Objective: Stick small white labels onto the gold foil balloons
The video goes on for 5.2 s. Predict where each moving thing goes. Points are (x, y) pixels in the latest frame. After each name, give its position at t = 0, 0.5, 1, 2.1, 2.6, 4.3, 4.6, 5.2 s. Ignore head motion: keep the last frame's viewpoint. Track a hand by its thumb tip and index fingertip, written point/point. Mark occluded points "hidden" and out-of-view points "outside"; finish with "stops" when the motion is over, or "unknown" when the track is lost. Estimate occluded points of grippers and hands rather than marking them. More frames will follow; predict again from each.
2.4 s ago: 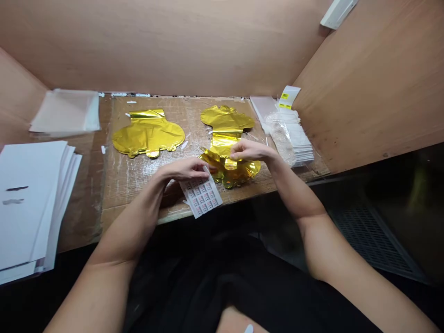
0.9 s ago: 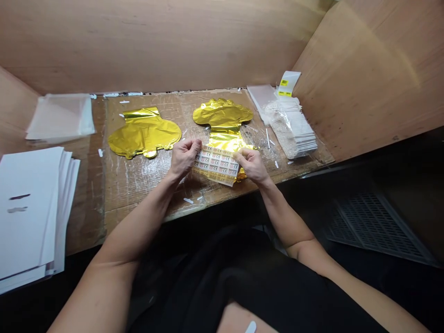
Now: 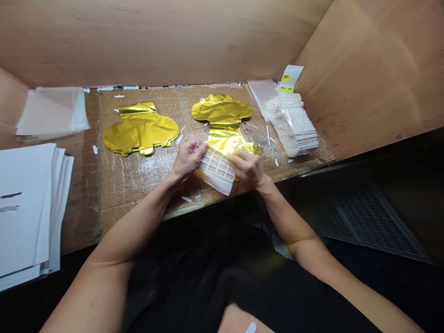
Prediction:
white label sheet: (217, 171) (199, 189) (196, 194) (211, 172) (213, 172) (195, 196) (201, 199) (212, 208)
gold foil balloon: (228, 143) (228, 143) (223, 152) (220, 107) (220, 107) (220, 107) (220, 107) hidden
gold foil balloon: hidden hidden hidden (230, 143) (230, 143) (228, 157) (231, 151) (230, 130)
left hand: (209, 145)/(202, 154) (209, 163)/(204, 165) (210, 171)/(206, 173) (208, 147)/(200, 153) (209, 147)/(201, 154) (211, 171)/(211, 173) (209, 168)/(202, 176) (223, 181)/(225, 180)
right hand: (230, 161)/(228, 165) (232, 158)/(233, 161) (225, 160)/(231, 161) (217, 153)/(216, 155) (218, 154)/(217, 152) (229, 146)/(236, 147) (231, 136)/(238, 137) unknown

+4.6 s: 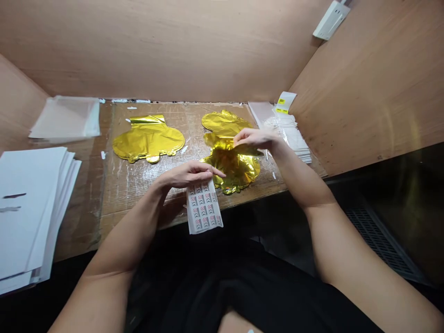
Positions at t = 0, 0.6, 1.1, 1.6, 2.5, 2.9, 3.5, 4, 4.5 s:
white label sheet: (204, 206) (213, 216) (228, 213) (231, 221) (235, 209) (231, 216) (230, 223) (232, 213) (220, 204)
gold foil balloon: (232, 162) (232, 143) (233, 127) (233, 127) (233, 127) (233, 127) (233, 127) hidden hidden
gold foil balloon: hidden (236, 171) (236, 171) (236, 171) (236, 171) (236, 171) (234, 173) (237, 130) (237, 130)
left hand: (213, 176)/(206, 184) (224, 190)/(226, 189) (216, 191)/(214, 202) (222, 200)/(208, 193) (223, 204)/(229, 196) (223, 209)/(231, 203) (223, 206)/(232, 198) (222, 201)/(223, 191) (211, 192)/(203, 185)

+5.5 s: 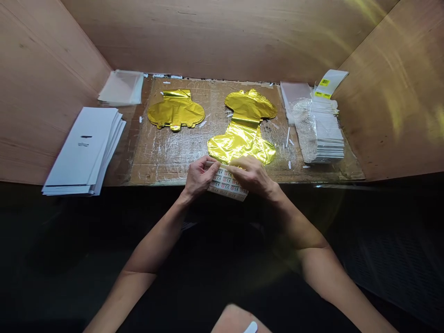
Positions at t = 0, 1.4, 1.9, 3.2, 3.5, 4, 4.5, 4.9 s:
white label sheet: (228, 183) (231, 189) (224, 177) (221, 181) (218, 172) (219, 166) (214, 165) (212, 166)
gold foil balloon: (241, 145) hidden (252, 111) stops
left hand: (221, 163)/(218, 167) (230, 180)/(229, 182) (212, 157)/(207, 160) (209, 161)/(206, 161) (227, 154)/(222, 157) (233, 152)/(230, 154) (228, 149)/(220, 153) (227, 149)/(218, 151)

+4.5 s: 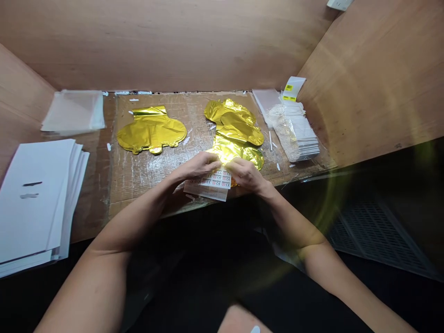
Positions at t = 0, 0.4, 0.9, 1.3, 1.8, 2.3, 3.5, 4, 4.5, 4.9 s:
white label sheet: (210, 184) (208, 186) (203, 185) (200, 189) (190, 191) (185, 176) (210, 172) (212, 169) (213, 180) (213, 181)
gold foil balloon: (236, 153) (236, 153) (236, 153) (236, 153) (229, 159) (231, 115) stops
left hand: (222, 165)/(214, 169) (221, 165)/(212, 168) (220, 170)/(216, 173) (218, 174)/(218, 177) (209, 176)/(208, 178) (201, 162)/(193, 164) (206, 159)/(202, 158) (210, 148)/(205, 151) (215, 151)/(205, 160) (215, 150)/(203, 161)
right hand: (228, 169)/(228, 173) (227, 170)/(225, 173) (236, 158)/(237, 162) (231, 167)/(235, 168) (228, 145)/(236, 147) (238, 183)/(235, 167) (224, 159)/(228, 162) (224, 158)/(225, 160) (219, 156)/(217, 157) (218, 160)/(215, 161)

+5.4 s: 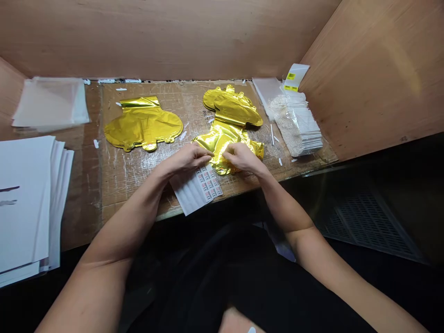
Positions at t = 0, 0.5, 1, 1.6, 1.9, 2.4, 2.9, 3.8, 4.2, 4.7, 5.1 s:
white label sheet: (204, 180) (194, 181) (203, 175) (205, 175) (205, 174) (207, 174) (209, 174) (209, 174) (209, 176) (196, 191) (194, 191)
gold foil balloon: (228, 144) (226, 142) (228, 105) stops
right hand: (223, 154)/(227, 159) (221, 155)/(229, 160) (259, 95)/(254, 101) (219, 157)/(212, 156) (216, 158)/(213, 152) (221, 156)/(215, 158) (219, 154)/(215, 152) (221, 157)/(215, 151) (220, 162)/(212, 159) (223, 158)/(223, 161) (221, 160)/(226, 162)

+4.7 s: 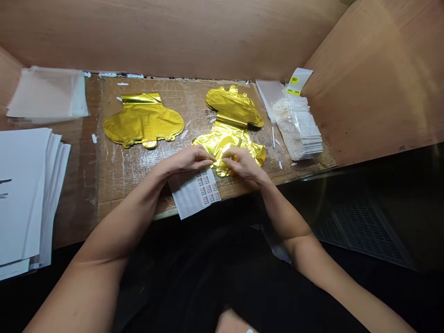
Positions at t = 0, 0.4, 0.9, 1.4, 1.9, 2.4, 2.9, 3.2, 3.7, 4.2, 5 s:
white label sheet: (195, 191) (193, 191) (202, 166) (202, 167) (198, 180) (196, 185) (194, 189) (193, 188) (201, 178) (201, 177) (197, 185)
gold foil balloon: (229, 144) (227, 143) (242, 110) (241, 107) (241, 107) (241, 107) hidden hidden hidden hidden hidden
gold foil balloon: hidden hidden (232, 148) (232, 148) (232, 148) (226, 146) (241, 105) (234, 106) stops
left hand: (212, 164)/(214, 166) (211, 164)/(216, 165) (202, 136)/(189, 148) (202, 137)/(189, 148) (208, 150)/(200, 157) unknown
right hand: (223, 159)/(224, 161) (222, 161)/(226, 163) (267, 83)/(273, 90) (233, 147)/(234, 141) (251, 101)/(253, 101) (223, 162)/(233, 163) (258, 98)/(264, 98) (233, 155)/(233, 157) (220, 167)/(215, 166) (220, 168)/(216, 161) (228, 163)/(227, 164)

